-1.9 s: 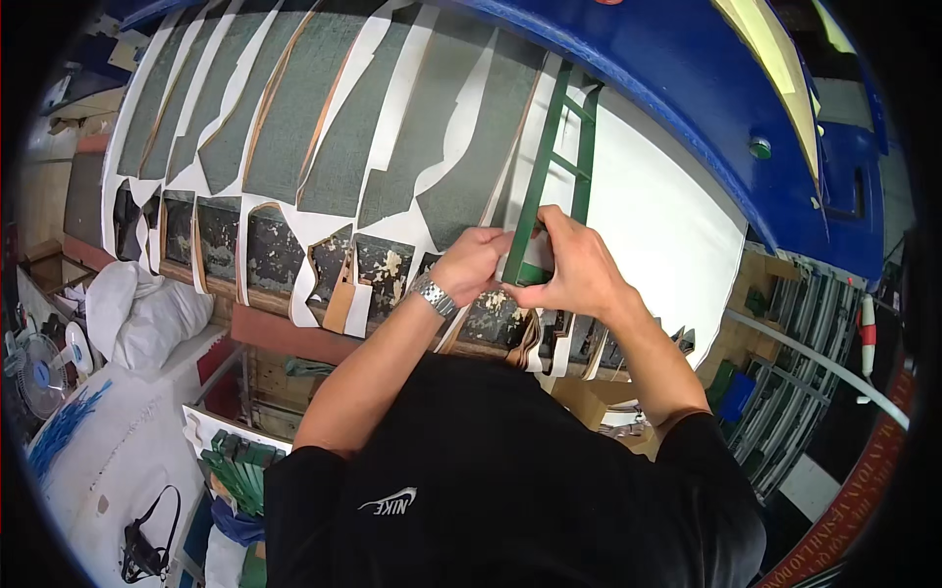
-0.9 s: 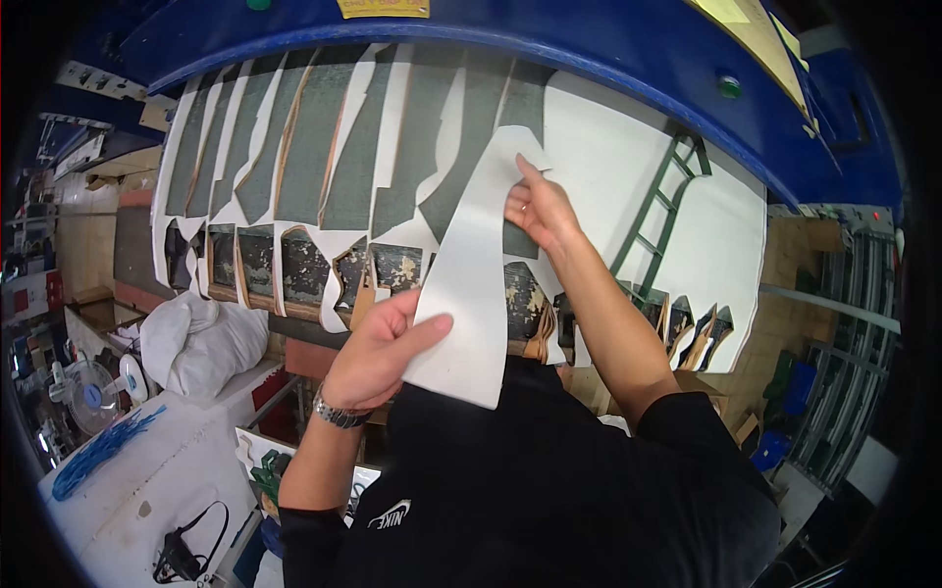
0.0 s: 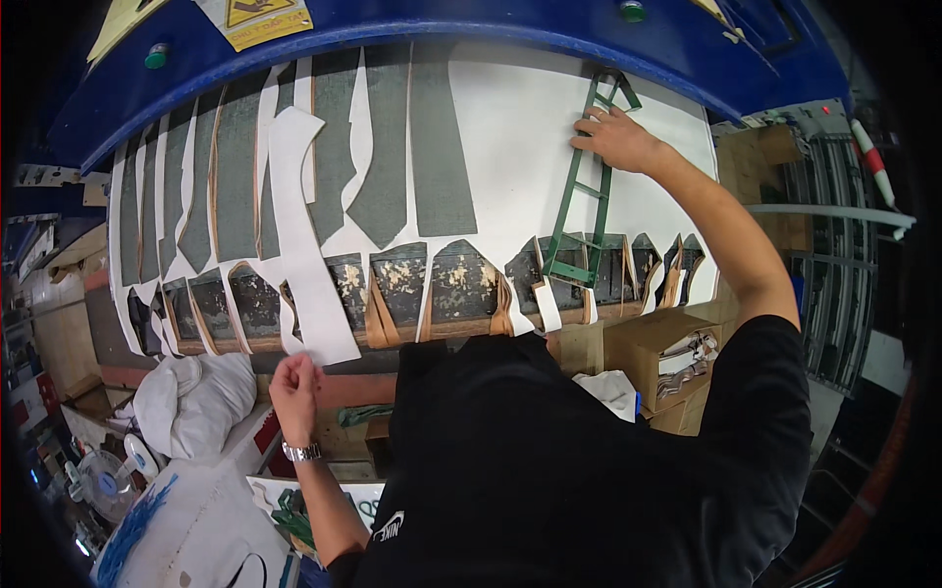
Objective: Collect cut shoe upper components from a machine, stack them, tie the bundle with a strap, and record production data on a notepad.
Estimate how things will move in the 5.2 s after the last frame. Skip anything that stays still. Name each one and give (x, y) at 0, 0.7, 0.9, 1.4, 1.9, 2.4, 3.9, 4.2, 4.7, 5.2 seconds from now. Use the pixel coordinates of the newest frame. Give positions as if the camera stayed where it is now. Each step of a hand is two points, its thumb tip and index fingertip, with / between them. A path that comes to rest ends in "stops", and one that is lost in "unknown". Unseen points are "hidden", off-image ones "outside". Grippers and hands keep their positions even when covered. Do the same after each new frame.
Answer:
green ladder-shaped cutting die: (589, 179) (565, 156) (534, 144) (522, 143) (521, 134) (520, 133) (511, 156) (499, 148) stops
left hand: (306, 359)/(309, 357) (465, 258)/(455, 238) (483, 261)/(471, 232) (491, 247)/(465, 210) (492, 246)/(467, 214) (489, 242)/(466, 211) (503, 248)/(491, 219) (489, 264)/(477, 238) (495, 247)/(486, 229) (483, 240)/(478, 226)
right hand: (601, 141)/(579, 135) (563, 147)/(574, 155) (540, 114)/(544, 129) (536, 113)/(537, 126) (535, 114)/(536, 124) (533, 111)/(537, 122) (491, 96)/(493, 94) (484, 90)/(489, 86) (520, 151)/(526, 129) (523, 143)/(525, 143)

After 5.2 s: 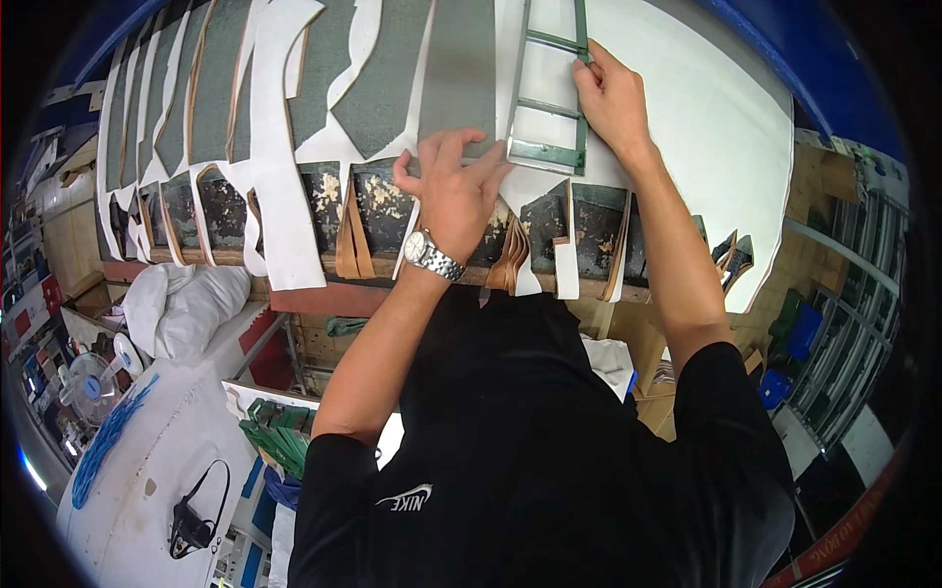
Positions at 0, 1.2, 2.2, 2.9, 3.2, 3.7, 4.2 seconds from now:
green ladder-shaped cutting die: (552, 62) (588, 45) (555, 44) (545, 58) (541, 69) stops
sliding cutting table with white sheets: (419, 125) (419, 125) (419, 125) (419, 125) (445, 125) (464, 154) (465, 167)
left hand: (502, 170)/(500, 151) (509, 173)/(506, 154) (508, 160)/(498, 142) (501, 178)/(496, 157) (476, 288)/(474, 259) (472, 238)/(471, 216) (475, 224)/(471, 201)
right hand: (579, 64)/(582, 65) (594, 71)/(594, 42) (578, 69)/(587, 42) (574, 83)/(584, 56) (678, 151)/(689, 130) (751, 180)/(723, 183) (592, 258)/(623, 240)

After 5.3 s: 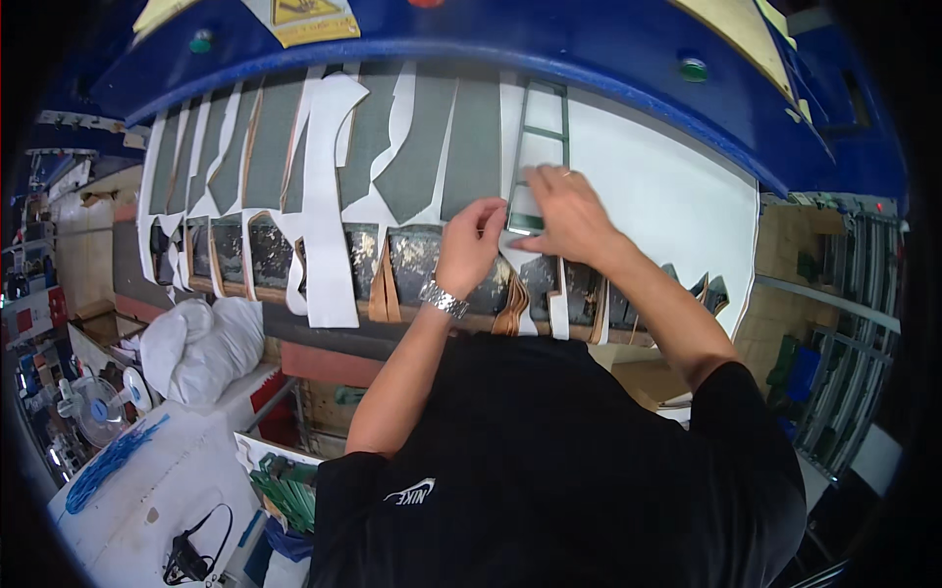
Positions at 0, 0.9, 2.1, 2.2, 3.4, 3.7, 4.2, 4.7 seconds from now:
green ladder-shaped cutting die: (542, 151) (566, 147) (595, 138) (597, 137) (682, 165) (666, 178) (667, 179) (647, 177)
stack of curved white cut pieces: hidden hidden (551, 167) (548, 172) (418, 178) (400, 191) (388, 187) (388, 187)
left hand: (500, 212)/(500, 204) (497, 220)/(501, 216) (540, 212)/(551, 218) (536, 223)/(546, 228) (397, 296)/(395, 266) (386, 322)/(375, 296) (488, 290)/(476, 262) (566, 251)/(565, 217)
right hand: (525, 227)/(537, 165) (548, 245)/(546, 202) (588, 254)/(587, 191) (596, 261)/(594, 197) (463, 61)/(475, 67) (661, 152)/(651, 126) (670, 159)/(691, 137) (666, 153)/(665, 140)

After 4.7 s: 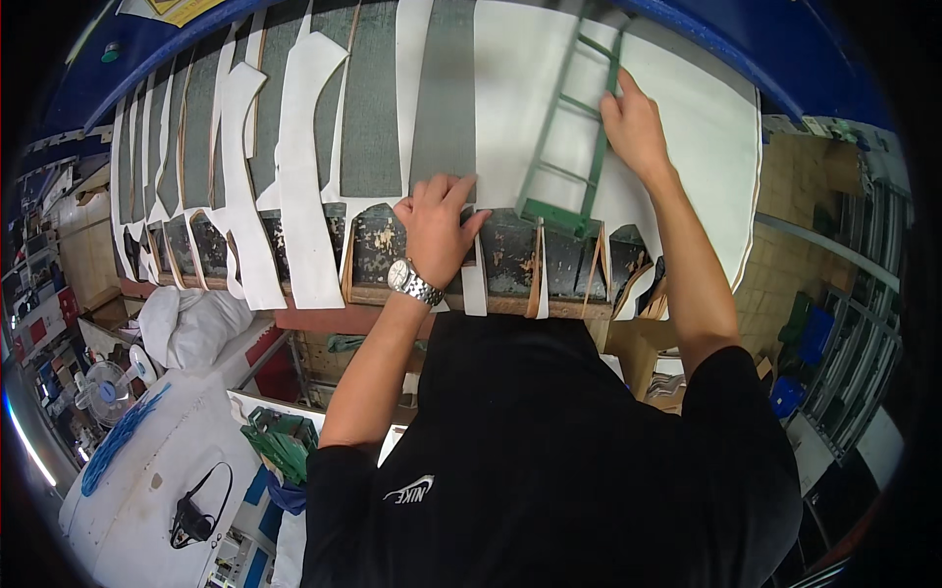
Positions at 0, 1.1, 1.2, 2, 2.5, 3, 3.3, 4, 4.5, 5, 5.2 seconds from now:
green ladder-shaped cutting die: (575, 125) (534, 88) (534, 87) (539, 84) (536, 93) (532, 86) (533, 93) (535, 157) stops
sliding cutting table with white sheets: (368, 169) (368, 169) (368, 169) (368, 169) (368, 169) (368, 169) (368, 169) (406, 153) (417, 175) stops
left hand: (481, 215)/(474, 178) (490, 211)/(489, 180) (492, 209)/(490, 179) (496, 205)/(491, 177) (498, 197)/(490, 171) (497, 194)/(490, 170) (494, 202)/(487, 175) (439, 256)/(430, 235) (437, 240)/(428, 218) (441, 231)/(427, 208) (439, 230)/(425, 206)
right hand: (608, 95)/(611, 79) (564, 61)/(567, 38) (565, 59)/(568, 37) (567, 57)/(569, 35) (550, 66)/(566, 48) (558, 64)/(561, 49) (557, 70)/(562, 57) (643, 80)/(625, 92) (560, 258)/(583, 244) (563, 257)/(586, 239) (566, 250)/(588, 234)

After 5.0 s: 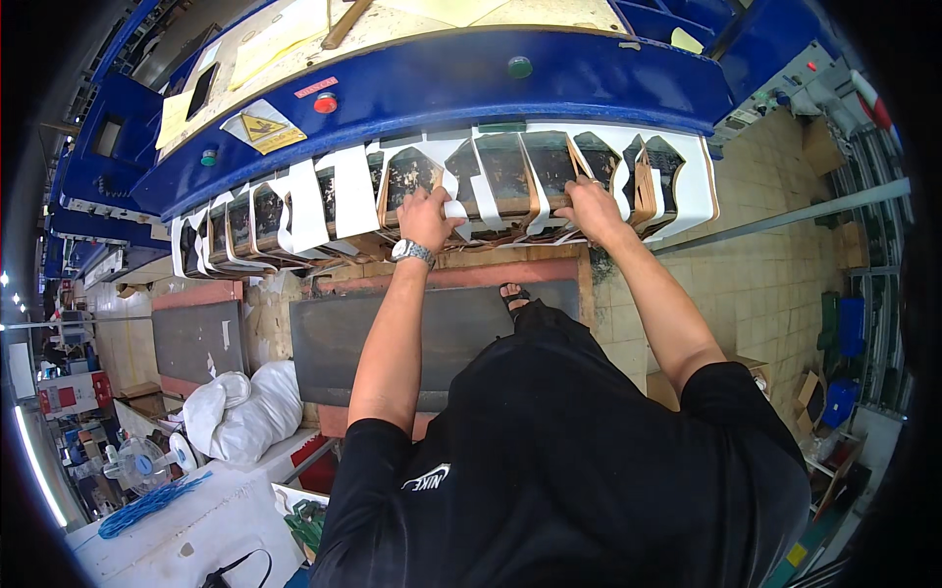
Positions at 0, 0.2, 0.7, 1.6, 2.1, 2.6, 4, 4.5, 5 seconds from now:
green ladder-shaped cutting die: (502, 126) (502, 126) (477, 114) (480, 116) (478, 115) (482, 115) (483, 80) (525, 74) (557, 97)
stack of curved white cut pieces: hidden hidden hidden hidden hidden hidden (493, 105) (493, 146) (470, 158)
sliding cutting table with white sheets: (436, 173) (434, 170) (404, 189) stops
left hand: (461, 220)/(446, 201) (459, 219)/(444, 199) (459, 181)/(458, 180) (472, 178)/(477, 179) (470, 178)/(476, 178) (469, 176)/(474, 178) (496, 120)/(520, 123) (485, 197)/(498, 201) (461, 213)/(469, 216)
right hand: (561, 213)/(572, 194) (560, 206)/(572, 189) (491, 170)/(490, 128) (507, 189)/(503, 158) (509, 187)/(503, 156) (512, 188)/(503, 156) (517, 150)/(507, 114) (562, 142)/(549, 103) (516, 82)/(533, 73)

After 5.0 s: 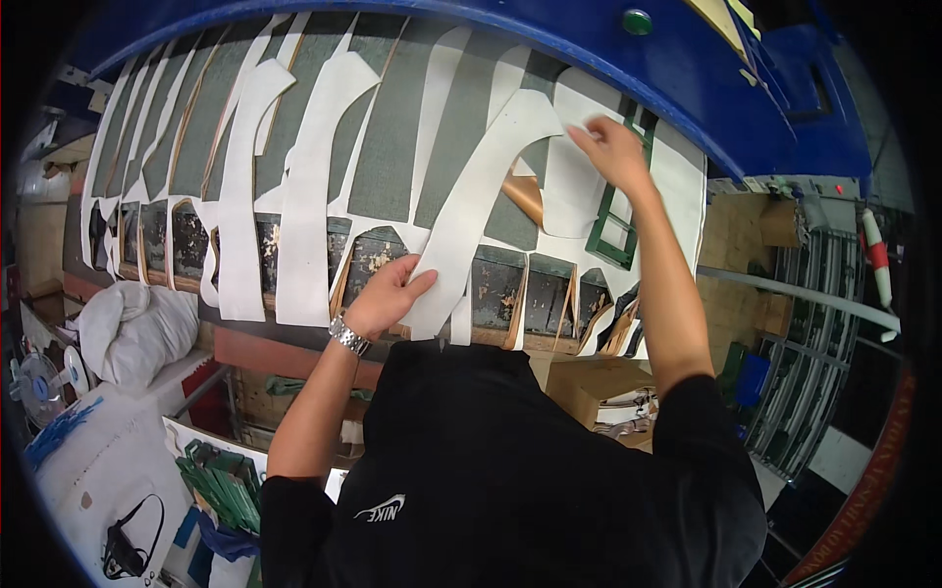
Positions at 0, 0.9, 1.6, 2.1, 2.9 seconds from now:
stack of curved white cut pieces: (471, 206) (479, 226) (365, 578) (294, 493) (165, 406)
left hand: (435, 276)/(441, 274) (507, 233)/(501, 140) outside/(407, 551) (374, 482)/(393, 399) (263, 331)/(240, 303)
right hand: (569, 134)/(590, 128) (579, 190)/(581, 164) outside outside unknown

